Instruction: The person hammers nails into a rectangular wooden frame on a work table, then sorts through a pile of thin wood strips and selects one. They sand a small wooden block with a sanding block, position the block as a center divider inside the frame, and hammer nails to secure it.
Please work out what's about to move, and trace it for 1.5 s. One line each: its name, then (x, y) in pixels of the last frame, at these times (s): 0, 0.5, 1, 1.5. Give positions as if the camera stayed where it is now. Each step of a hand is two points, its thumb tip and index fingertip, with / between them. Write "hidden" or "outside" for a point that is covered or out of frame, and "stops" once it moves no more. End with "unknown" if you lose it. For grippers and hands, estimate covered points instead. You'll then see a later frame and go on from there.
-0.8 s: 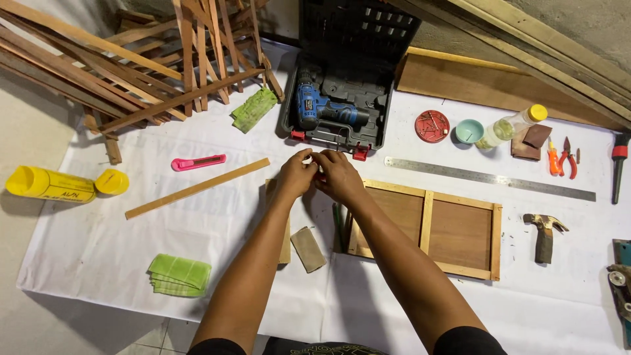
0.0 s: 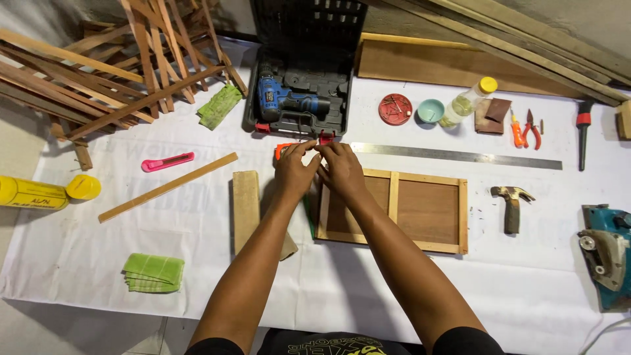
small metal nail: (317, 147) (398, 170) (400, 129) (389, 97)
left hand: (319, 156)/(314, 141) (400, 175)/(396, 165) (400, 132)/(397, 125) (385, 105)/(382, 101)
right hand: (318, 165)/(318, 147) (400, 179)/(401, 170) (404, 134)/(406, 128) (391, 104)/(394, 101)

